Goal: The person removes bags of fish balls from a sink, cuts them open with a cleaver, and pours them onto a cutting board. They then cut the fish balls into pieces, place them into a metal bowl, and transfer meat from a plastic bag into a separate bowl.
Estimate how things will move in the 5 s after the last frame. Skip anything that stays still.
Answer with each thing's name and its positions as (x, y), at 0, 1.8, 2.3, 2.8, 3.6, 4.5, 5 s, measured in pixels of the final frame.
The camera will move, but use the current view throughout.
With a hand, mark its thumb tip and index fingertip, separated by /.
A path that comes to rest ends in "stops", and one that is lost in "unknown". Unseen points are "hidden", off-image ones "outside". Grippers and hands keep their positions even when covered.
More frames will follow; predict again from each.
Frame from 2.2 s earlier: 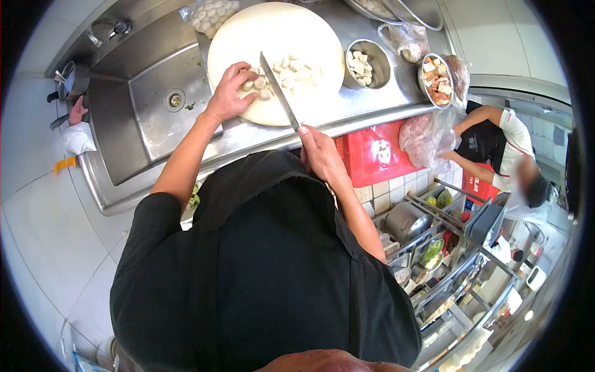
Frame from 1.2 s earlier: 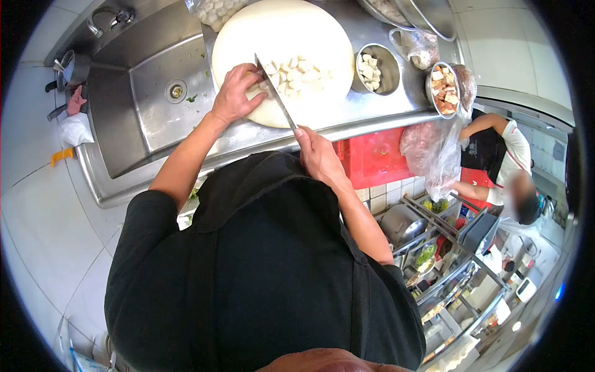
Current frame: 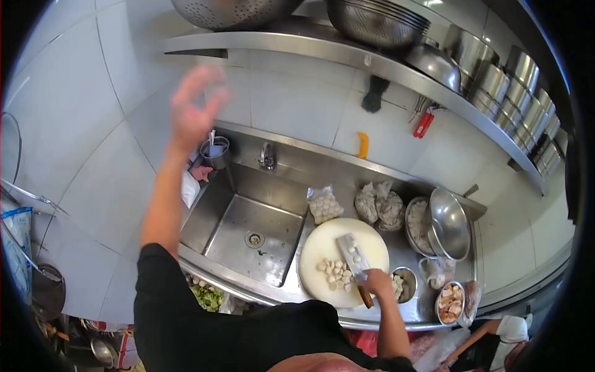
large perforated steel bowl: (234, 9) hidden hidden (222, 14) (214, 224) (389, 369) (382, 363)

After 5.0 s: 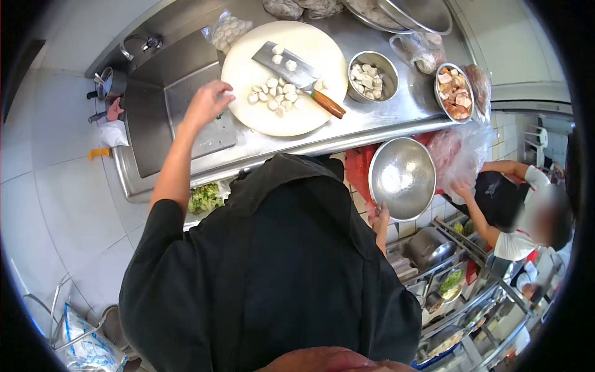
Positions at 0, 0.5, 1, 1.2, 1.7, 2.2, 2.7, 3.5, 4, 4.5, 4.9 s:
cleaver with wooden handle: (292, 70) (282, 68) (270, 77) (251, 91) (248, 98) (273, 98) (283, 96) (285, 91) (275, 89) (279, 114) (309, 126)
left hand: (232, 98)/(230, 90) (254, 104)/(249, 94) (244, 105)/(242, 100) (244, 104)/(241, 99) (246, 102)/(243, 98) (248, 96)/(245, 90) (247, 95)/(245, 91) (248, 96)/(246, 91) (246, 97)/(244, 92) (275, 105)/(269, 76) (270, 91)/(272, 68)
right hand: (383, 203)/(373, 203) (318, 107)/(323, 97) (285, 116)/(292, 105) (270, 124)/(275, 119) (256, 121)/(262, 117) (288, 132)/(293, 126) (293, 137)/(297, 126) (290, 130)/(295, 123) (293, 135)/(297, 117) (298, 145)/(293, 128) (338, 173)/(341, 157)

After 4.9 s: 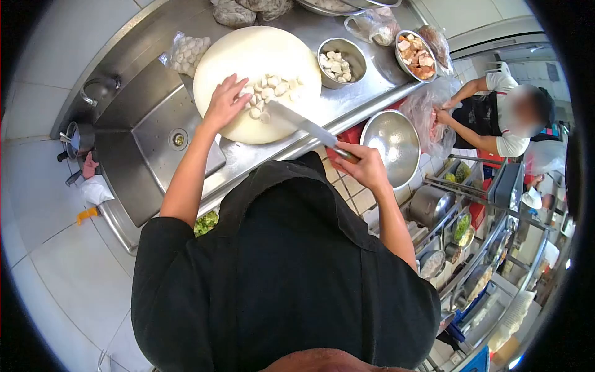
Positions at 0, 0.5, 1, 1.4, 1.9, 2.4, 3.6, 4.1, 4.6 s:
cleaver with wooden handle: (302, 122) (296, 140) (298, 131) (354, 104) (376, 100) (313, 99) (377, 101) (359, 91) (310, 93)
bunch of cut white fish balls: (266, 94) (272, 92) (267, 92) (336, 59) stops
left hand: (249, 100)/(244, 77) (287, 115)/(272, 86) (282, 95)/(269, 78) (351, 68)/(345, 47) (333, 49)/(327, 44) (294, 77)/(276, 65) (327, 59)/(326, 54) (265, 83)/(265, 81) (271, 83)/(272, 78)
right hand: (341, 158)/(339, 143) (313, 152)/(312, 153) (313, 149)/(314, 151) (366, 127)/(362, 129) (386, 134)/(381, 131) (330, 122)/(327, 123) (376, 130)/(377, 130) (362, 124)/(360, 121) (332, 130)/(331, 113)

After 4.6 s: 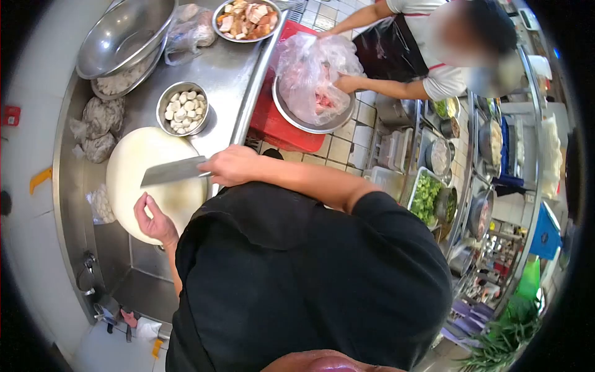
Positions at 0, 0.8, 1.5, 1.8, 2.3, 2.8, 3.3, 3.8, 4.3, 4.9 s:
cleaver with wooden handle: (178, 170) (164, 189) stops
large clear plastic bag: (316, 74) (334, 54) (326, 47) (323, 46) (325, 49) (329, 60) (342, 55) (330, 51) (351, 39) (365, 70)
small clear plastic meat bag: (316, 95) (316, 95) (303, 78) (307, 76) (312, 85) (305, 81) (306, 65) (318, 63) (314, 75) (290, 69)
left hand: (148, 198)/(146, 193) (305, 90)/(284, 67) (294, 53)/(292, 55) (294, 63)/(285, 59) (322, 94)/(303, 75) (316, 84)/(316, 91) (320, 51)/(321, 55) (336, 50)/(342, 57) (300, 54)/(307, 55) (313, 99)/(307, 86)
right hand: (215, 182)/(204, 169) (322, 78)/(321, 72) (318, 72)/(321, 70) (330, 74)/(331, 77) (332, 85)/(328, 86) (321, 65)/(314, 56) (357, 60)/(353, 55) (340, 69)/(346, 57) (377, 50)/(374, 51) (375, 98)/(375, 95)

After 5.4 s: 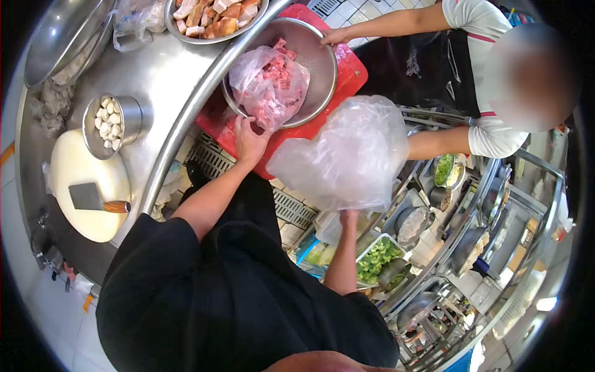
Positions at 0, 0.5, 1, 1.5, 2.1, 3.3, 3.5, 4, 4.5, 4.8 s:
large clear plastic bag: (346, 153) (336, 150) (335, 136) (352, 141) (350, 133) (339, 127) (332, 131) (324, 133) (323, 120) (323, 135)
small clear plastic meat bag: (270, 86) (278, 72) (282, 67) (287, 59) (295, 62) (275, 70) (277, 72) (277, 65) (291, 85) (322, 80)
left hand: (270, 126)/(250, 116) (282, 105)/(286, 110) (293, 100)/(294, 102) (315, 72)/(316, 77) (297, 54)/(281, 36) (317, 53)/(314, 61) (323, 54)/(319, 63) (336, 53)/(329, 57) (336, 91)/(336, 85) (293, 99)/(265, 70)
right hand: (342, 197)/(348, 190) (347, 180)/(345, 173) (347, 183)/(349, 176) (365, 187)/(367, 180) (363, 175)/(366, 169) (339, 174)/(340, 172) (342, 173)/(342, 171) (350, 165)/(359, 154) (329, 95)/(335, 85) (343, 102)/(346, 93)

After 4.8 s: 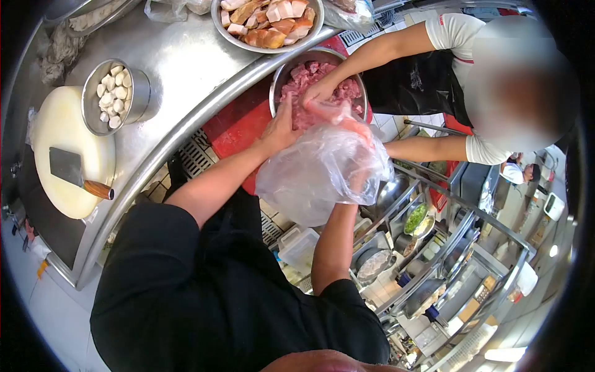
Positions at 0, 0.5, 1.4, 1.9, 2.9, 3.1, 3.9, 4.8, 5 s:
cleaver with wooden handle: (73, 170) (73, 170) (73, 170) (73, 170) (73, 170) (73, 170) (73, 170) (64, 169) (62, 164)
large clear plastic bag: (321, 170) (330, 168) (349, 174) (356, 187) (84, 343) (76, 354) (153, 283) (123, 306) hidden
small clear plastic meat bag: (337, 119) (340, 103) (350, 118) (370, 133) hidden hidden hidden hidden hidden
left hand: (306, 130)/(288, 92) (336, 110)/(341, 113) (365, 144)/(362, 140) (358, 219)/(381, 170) (50, 302)/(30, 288) (54, 295)/(47, 300) (155, 295)/(155, 294) (75, 248)/(72, 244) (40, 226)/(40, 220)
right hand: (349, 145)/(354, 137) (362, 156)/(366, 148) (371, 157)/(374, 150) (369, 177)/(372, 169) (246, 204)/(234, 169) (139, 219)/(130, 218) (110, 227)/(114, 224) (89, 195)/(84, 184) (87, 189)/(82, 178)

